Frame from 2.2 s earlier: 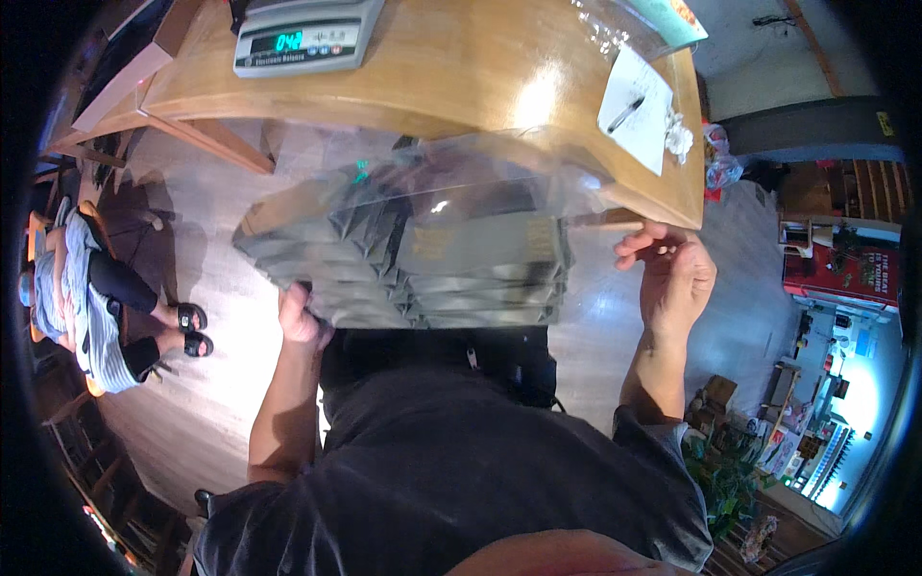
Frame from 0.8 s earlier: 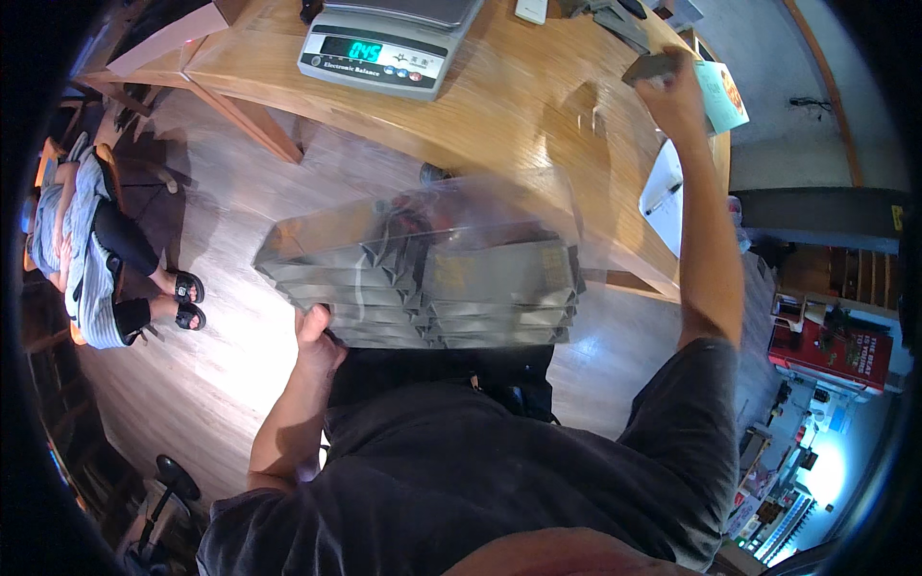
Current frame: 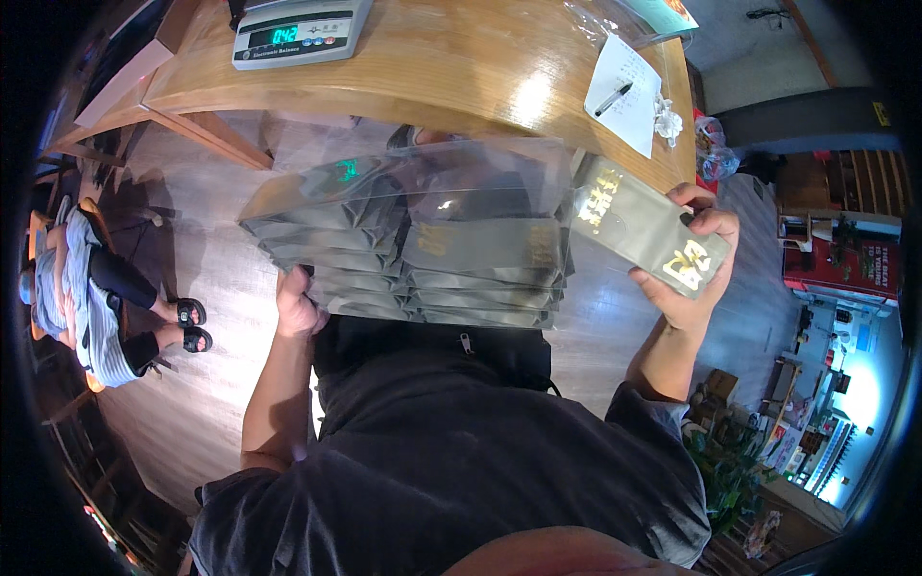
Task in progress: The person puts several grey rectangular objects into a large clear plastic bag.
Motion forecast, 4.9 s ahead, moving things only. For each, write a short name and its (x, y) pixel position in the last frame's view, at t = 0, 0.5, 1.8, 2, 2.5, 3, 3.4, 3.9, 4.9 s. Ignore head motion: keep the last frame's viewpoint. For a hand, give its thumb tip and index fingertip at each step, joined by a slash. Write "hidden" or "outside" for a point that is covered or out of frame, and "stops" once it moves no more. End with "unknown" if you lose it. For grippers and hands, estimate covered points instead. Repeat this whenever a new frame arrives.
large clear plastic bag of grey packets: (411, 238) (412, 239) (401, 233) (405, 224) (385, 217) (378, 217) (387, 217) (399, 212) (409, 239)
grey packet with gold lettering: (645, 228) (600, 226) (482, 219) (476, 205) (451, 195) (447, 189) (465, 184) (471, 182) (485, 232)
grey packet with gold lettering: outside outside outside outside outside outside (652, 67) (616, 265) (611, 241)
right hand: (628, 273)/(691, 228) (676, 258)/(674, 181) (613, 293)/(587, 207) (685, 216)/(649, 164) outside outside (678, 66)/(666, 61) (635, 237)/(614, 235) (616, 258)/(626, 217)

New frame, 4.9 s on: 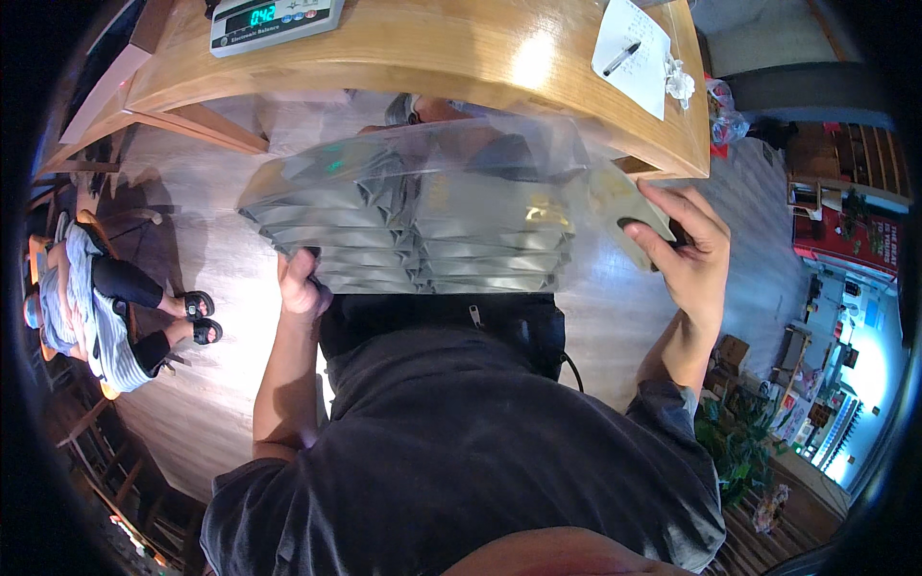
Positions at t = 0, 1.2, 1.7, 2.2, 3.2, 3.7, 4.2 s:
large clear plastic bag of grey packets: (412, 213) (428, 232) (423, 226) (411, 208) (383, 201) (396, 197) (411, 198)
grey packet with gold lettering: (630, 213) (540, 217) (500, 218) (480, 169) (431, 153) (443, 150) (473, 165)
grey packet with gold lettering: hidden hidden hidden hidden outside outside (678, 196)
left hand: (294, 256)/(312, 214) (316, 264)/(325, 216) (308, 259)/(320, 218) (292, 247)/(318, 207) (278, 263)/(305, 228) (279, 254)/(308, 219) (292, 253)/(308, 212)
right hand: (634, 229)/(644, 187) (683, 206)/(622, 193) (666, 266)/(619, 184) (669, 234)/(633, 152) outside outside (687, 195)/(677, 185)

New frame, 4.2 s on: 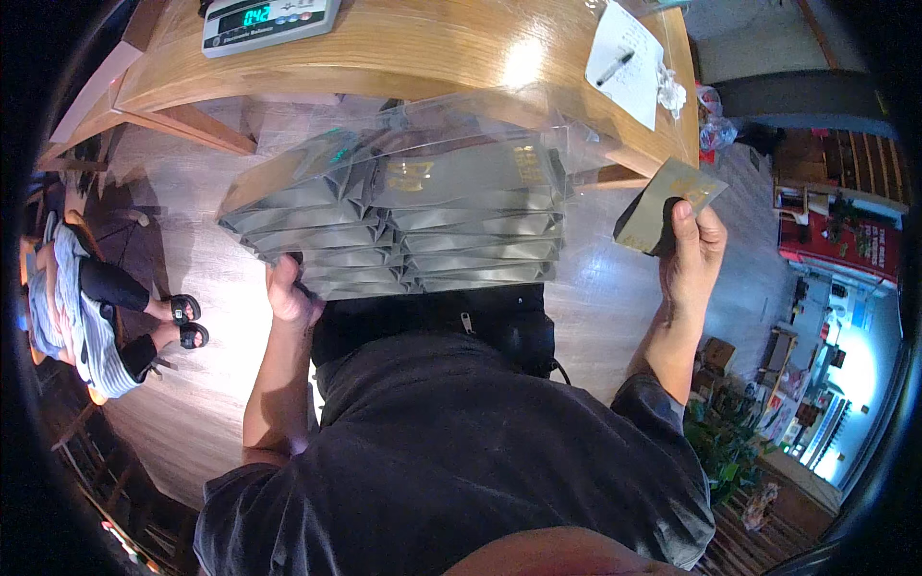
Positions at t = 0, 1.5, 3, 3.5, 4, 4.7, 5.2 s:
large clear plastic bag of grey packets: (401, 204) (408, 213) (418, 229) (410, 230) (391, 210) (381, 220) (384, 214)
grey packet with gold lettering: (464, 173) (473, 191) hidden hidden hidden hidden hidden
grey packet with gold lettering: (668, 206) (653, 191) (530, 205) (494, 203) (449, 172) (423, 190) (423, 185)
left hand: (281, 261)/(296, 218) (294, 266)/(299, 231) (292, 270)/(309, 216) (293, 274)/(305, 220) (272, 263)/(300, 223) (273, 277)/(290, 243) (273, 269)/(296, 236)
right hand: (677, 206)/(667, 195) (659, 221)/(662, 202) (624, 243)/(618, 220) (643, 209)/(630, 190) (606, 11)/outside outside outside

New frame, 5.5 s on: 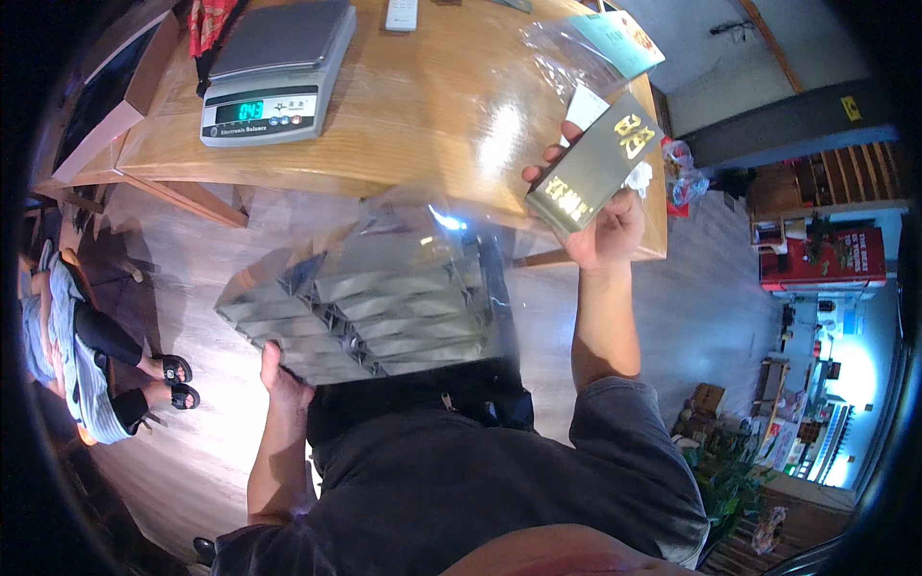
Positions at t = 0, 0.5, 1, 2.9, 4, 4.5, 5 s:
large clear plastic bag of grey packets: (372, 295) (382, 296) (386, 306) (404, 337) (406, 325) (405, 346) (400, 344)
grey packet with gold lettering: (392, 255) (419, 251) (448, 268) hidden hidden hidden hidden
grey packet with gold lettering: (594, 166) (630, 307) (627, 356) (555, 360) (493, 344) (465, 345) (458, 280)
left hand: (262, 342)/(282, 312) (270, 339)/(292, 308) (280, 345)/(297, 307) (312, 369)/(312, 318) (302, 365)/(304, 310) (306, 363)/(316, 310) (301, 351)/(321, 304)
right hand: (615, 203)/(567, 127) (620, 320)/(613, 221) (641, 316)/(626, 266) (606, 321)/(588, 296) (588, 332)/(593, 309) (574, 347)/(578, 327) (550, 381)/(549, 335)

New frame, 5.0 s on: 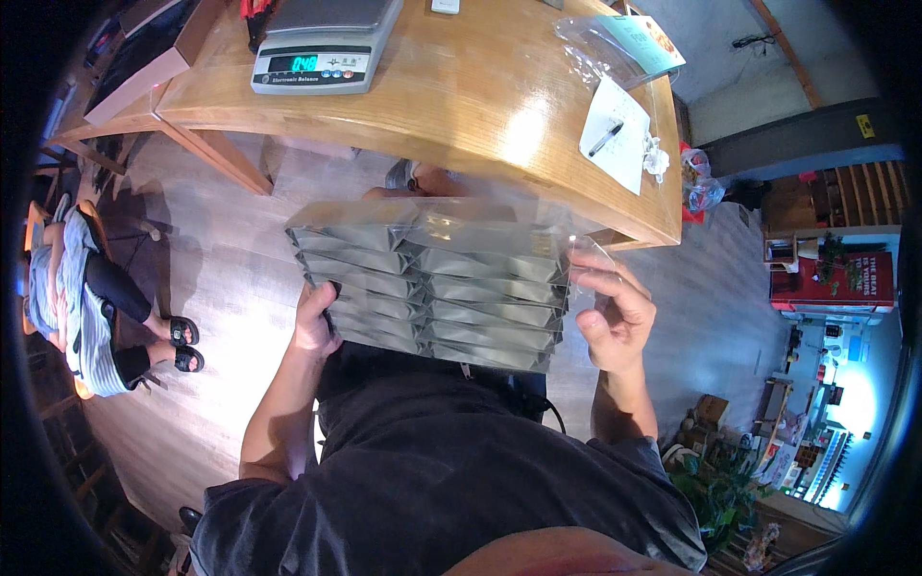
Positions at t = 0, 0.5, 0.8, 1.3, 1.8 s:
large clear plastic bag of grey packets: (429, 281) (404, 246) (402, 253) (383, 258) (403, 249)
grey packet with gold lettering: (487, 233) (451, 195) (437, 208) (423, 219) (444, 197)
grey packet with gold lettering: hidden outside outside outside (607, 100)
left hand: (326, 288)/(348, 251) (301, 285)/(323, 255) (301, 292)/(318, 265) (300, 297)/(309, 271) (298, 298)/(313, 262)
right hand: (577, 316)/(576, 275) (643, 145)/(633, 135) (544, 30)/(557, 18) outside (608, 136)/(628, 107)

